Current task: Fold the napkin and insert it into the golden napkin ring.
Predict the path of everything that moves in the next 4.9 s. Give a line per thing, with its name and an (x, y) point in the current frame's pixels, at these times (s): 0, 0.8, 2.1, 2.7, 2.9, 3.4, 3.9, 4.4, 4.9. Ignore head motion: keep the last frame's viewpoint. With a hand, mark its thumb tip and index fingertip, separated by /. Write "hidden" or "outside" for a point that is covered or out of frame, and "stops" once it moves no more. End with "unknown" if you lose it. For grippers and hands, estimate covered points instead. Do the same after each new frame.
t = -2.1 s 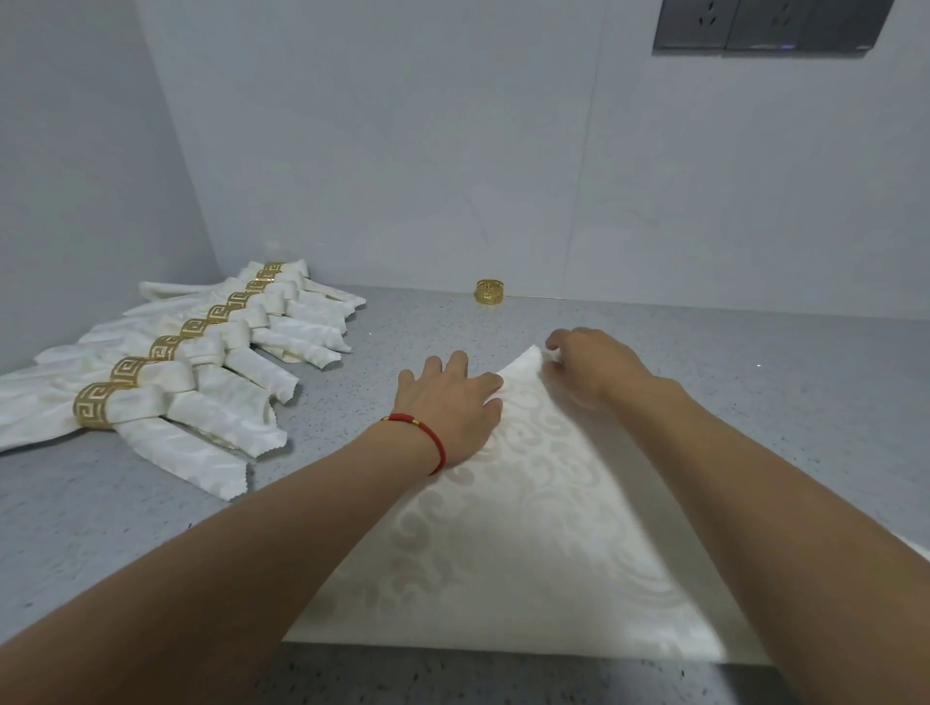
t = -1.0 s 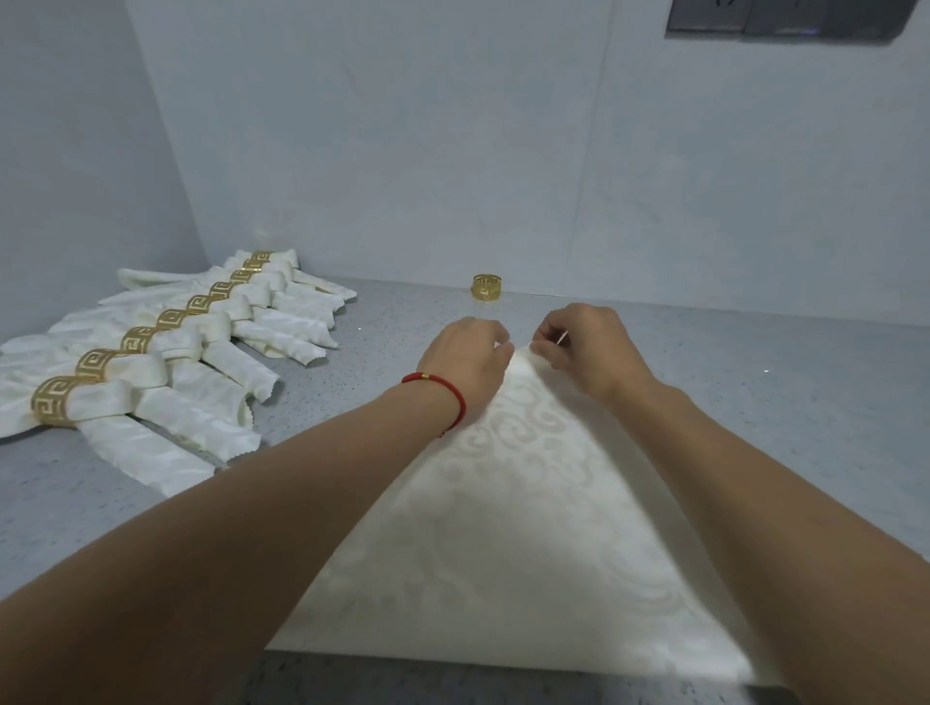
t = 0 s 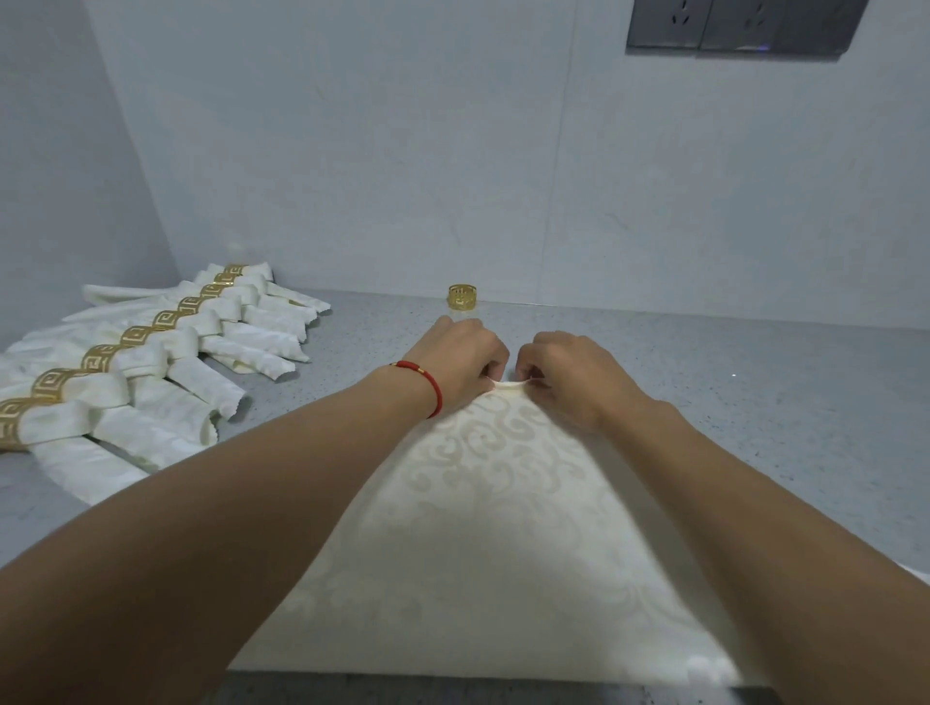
cream patterned cloth napkin: (506, 541) (515, 535) (511, 532) (513, 530) (515, 531) (505, 531) (508, 546) (515, 558) (517, 561)
left hand: (484, 371)/(491, 381) (486, 382)/(494, 388) (466, 407)/(470, 415) (455, 422)/(453, 435) (449, 417)/(460, 425) (440, 435)/(431, 455) (407, 455)/(413, 476) (410, 466)/(446, 477) (428, 482)/(429, 487)
right hand: (536, 378)/(524, 379) (550, 386)/(539, 388) (557, 409)/(553, 413) (566, 423)/(555, 420) (569, 421)/(564, 423) (579, 439)/(566, 440) (594, 463)/(577, 470) (589, 490)/(594, 493) (616, 492)/(600, 495)

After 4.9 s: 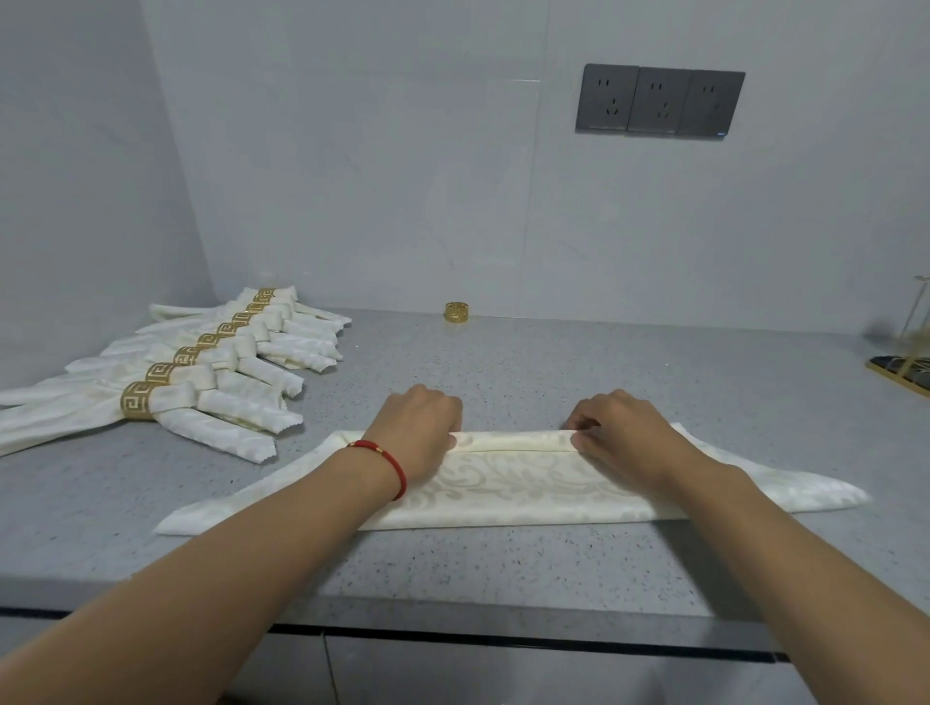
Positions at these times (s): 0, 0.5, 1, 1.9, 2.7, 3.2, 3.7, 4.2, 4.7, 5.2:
cream patterned cloth napkin: (511, 480) (516, 486) (519, 491) (525, 507) (512, 522) (485, 520) (433, 515) (388, 519) (466, 519) (459, 527)
left hand: (449, 428)/(449, 432) (447, 436)/(458, 450) (435, 450)/(456, 454) (444, 487)/(456, 497) (455, 561)/(459, 534) (427, 546)/(440, 514) (352, 515)/(343, 510) (340, 507)/(358, 529) (399, 520)/(379, 529) (406, 517)/(360, 506)
right hand: (577, 430)/(567, 435) (593, 443)/(578, 445) (598, 461)/(593, 461) (614, 495)/(596, 493) (618, 538)/(610, 534) (457, 497)/(472, 442) (361, 500)/(400, 441) (368, 503)/(400, 439) (471, 427)/(441, 442) (482, 502)/(516, 503)

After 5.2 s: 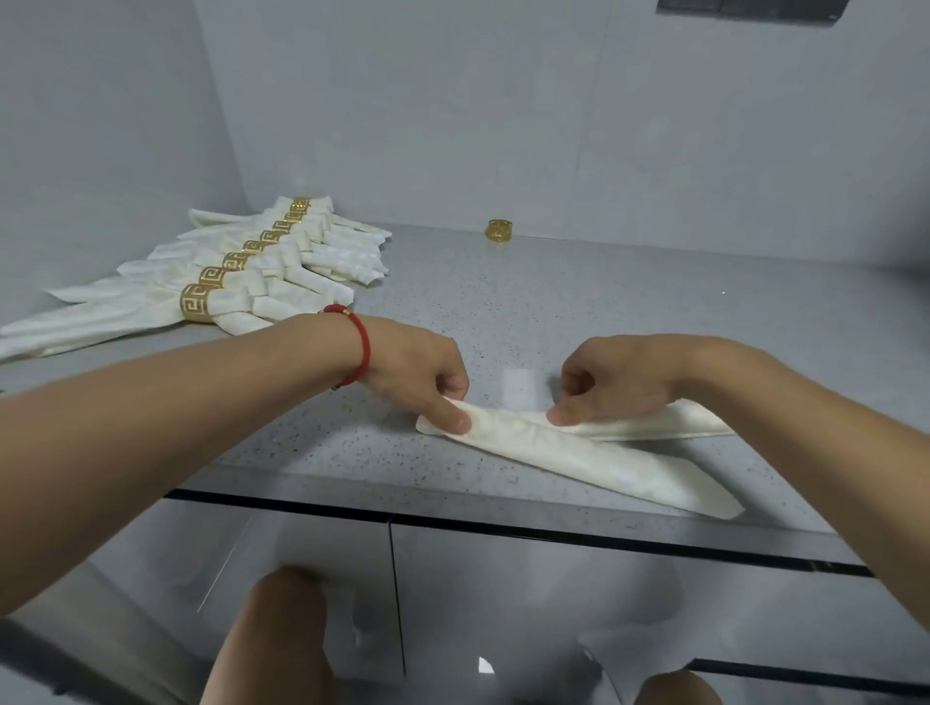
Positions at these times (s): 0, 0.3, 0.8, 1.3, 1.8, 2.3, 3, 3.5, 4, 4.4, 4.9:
cream patterned cloth napkin: (523, 435) (519, 429) (516, 412) (488, 415) (464, 396) (480, 380) (492, 350) (486, 289) (451, 285) (448, 285) (442, 297)
golden napkin ring: (498, 230) (498, 230) (498, 230) (498, 230) (498, 230) (498, 230) (498, 230) (498, 230) (494, 228) (545, 232) (584, 266)
left hand: (473, 423)/(427, 410) (480, 416)/(424, 417) (473, 405)/(438, 400) (478, 403)/(437, 404) (476, 384)/(437, 387) (480, 373)/(462, 376) (491, 342)/(484, 331) (485, 276)/(482, 268) (447, 311)/(449, 289) (438, 294)/(448, 274) (433, 298)/(437, 284)
right hand: (547, 413)/(578, 416) (537, 414)/(563, 415) (544, 371)/(533, 397) (516, 405)/(528, 399) (478, 409)/(481, 368) (484, 375)/(473, 369) (500, 343)/(493, 340) (494, 285)/(490, 285) (504, 236)/(504, 227) (557, 226)/(550, 244) (592, 267)/(578, 277)

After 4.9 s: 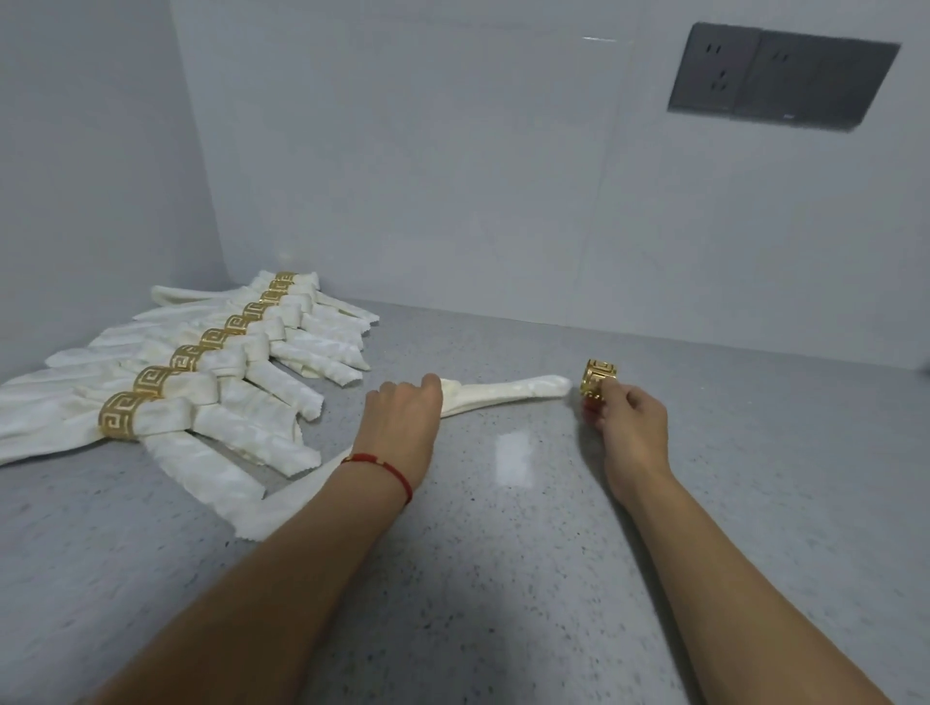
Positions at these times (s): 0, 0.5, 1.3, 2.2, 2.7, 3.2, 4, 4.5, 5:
cream patterned cloth napkin: (429, 407) (439, 397) (458, 380) (479, 392) (482, 400) (502, 415) (506, 428) (506, 410) (505, 409)
golden napkin ring: (597, 381) (607, 383) (559, 369) (508, 374) (510, 390) (528, 412) (488, 425) (513, 404) (513, 405)
left hand: (418, 408)/(424, 391) (422, 404)/(423, 401) (447, 409)/(443, 396) (458, 428)/(462, 411) (465, 419)/(468, 412) (470, 419)/(473, 424) (514, 456)/(504, 407) (489, 396)/(487, 383) (485, 396)/(483, 392)
right hand: (606, 379)/(590, 391) (617, 380)/(602, 395) (571, 365)/(574, 366) (520, 376)/(518, 379) (569, 353)/(572, 372) (536, 406)/(530, 418) (528, 425)/(541, 435) (533, 384)/(553, 412) (539, 387)/(548, 419)

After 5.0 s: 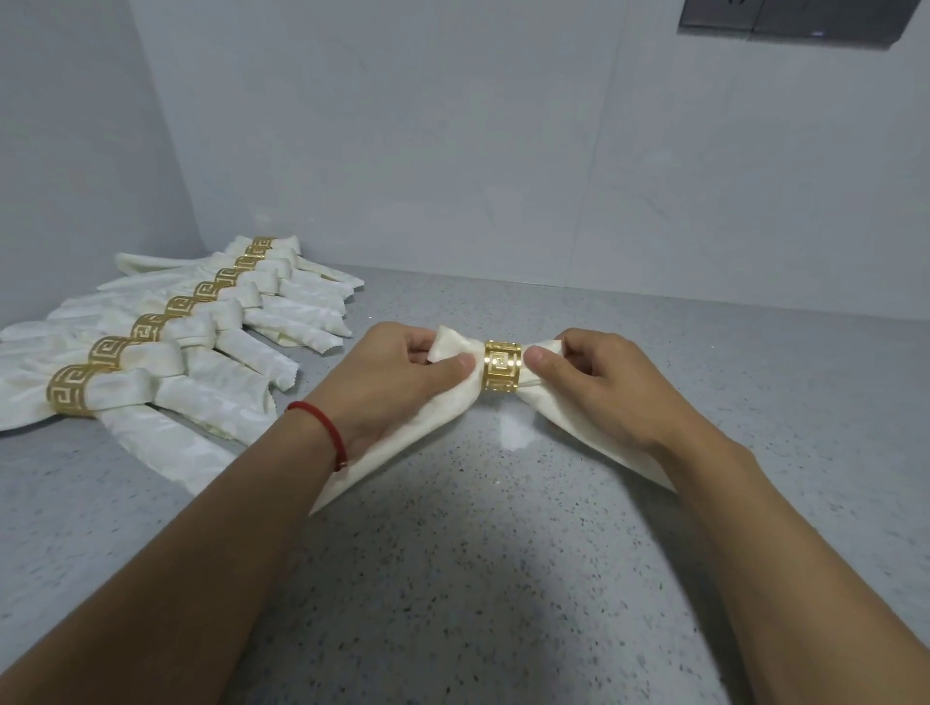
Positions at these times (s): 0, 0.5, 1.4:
cream patterned cloth napkin: (494, 372) (443, 368) (27, 436)
golden napkin ring: (501, 366) (451, 362) (32, 431)
left hand: (472, 358)/(470, 354) (413, 355)/(405, 352) outside
right hand: (531, 346)/(541, 382) (470, 330)/(512, 376) (91, 411)/(128, 422)

